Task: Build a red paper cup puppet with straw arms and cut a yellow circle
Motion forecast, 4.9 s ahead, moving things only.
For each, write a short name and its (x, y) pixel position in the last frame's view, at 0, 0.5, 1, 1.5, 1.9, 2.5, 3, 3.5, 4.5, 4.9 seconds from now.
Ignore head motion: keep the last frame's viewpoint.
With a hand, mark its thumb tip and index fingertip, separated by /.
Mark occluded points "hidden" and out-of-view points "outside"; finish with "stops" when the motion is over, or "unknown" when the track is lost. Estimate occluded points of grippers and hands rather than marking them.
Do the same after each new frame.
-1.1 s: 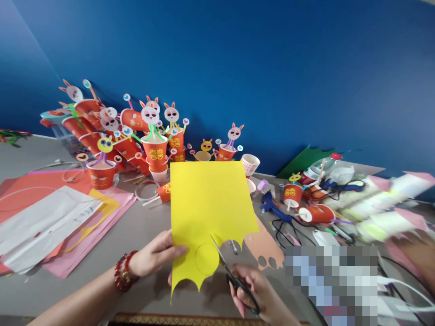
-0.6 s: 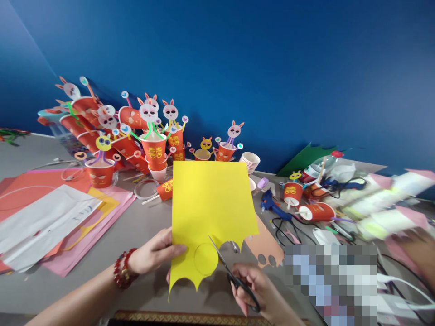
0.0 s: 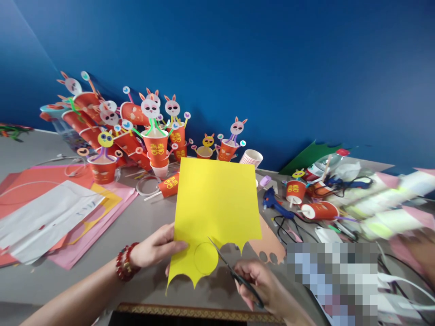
yellow paper sheet: (215, 213) (212, 217) (215, 216) (212, 219) (213, 220) (212, 222) (211, 221) (215, 212) (211, 229) (205, 233)
black-handled scissors: (235, 273) (236, 276) (236, 275) (238, 277) (239, 278) (244, 282) (247, 283) (242, 296) (234, 311) (233, 309)
left hand: (188, 245)/(196, 249) (188, 246)/(198, 242) (186, 247)/(198, 240) (186, 248)/(198, 240) (186, 250)/(197, 243) (186, 252)/(198, 246) (185, 254)/(196, 248) (184, 247)/(193, 240) (186, 249)/(194, 245) (185, 248)/(190, 247)
right hand: (233, 288)/(242, 292) (236, 290)/(244, 290) (236, 290)/(246, 289) (238, 288)/(248, 292) (238, 290)/(250, 294) (240, 292)/(248, 294) (240, 297)/(254, 293) (246, 324)/(247, 313) outside outside

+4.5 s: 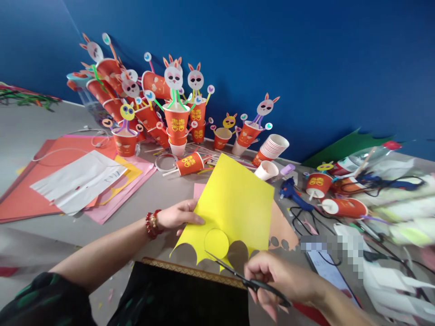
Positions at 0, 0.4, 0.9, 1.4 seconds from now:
yellow paper sheet: (230, 208) (223, 211) (220, 212) (224, 217)
black-handled scissors: (247, 281) (248, 280) (243, 271) (242, 275)
right hand: (249, 302)/(257, 299) (252, 297)/(258, 298) (247, 279)/(255, 289) (247, 288)/(254, 289)

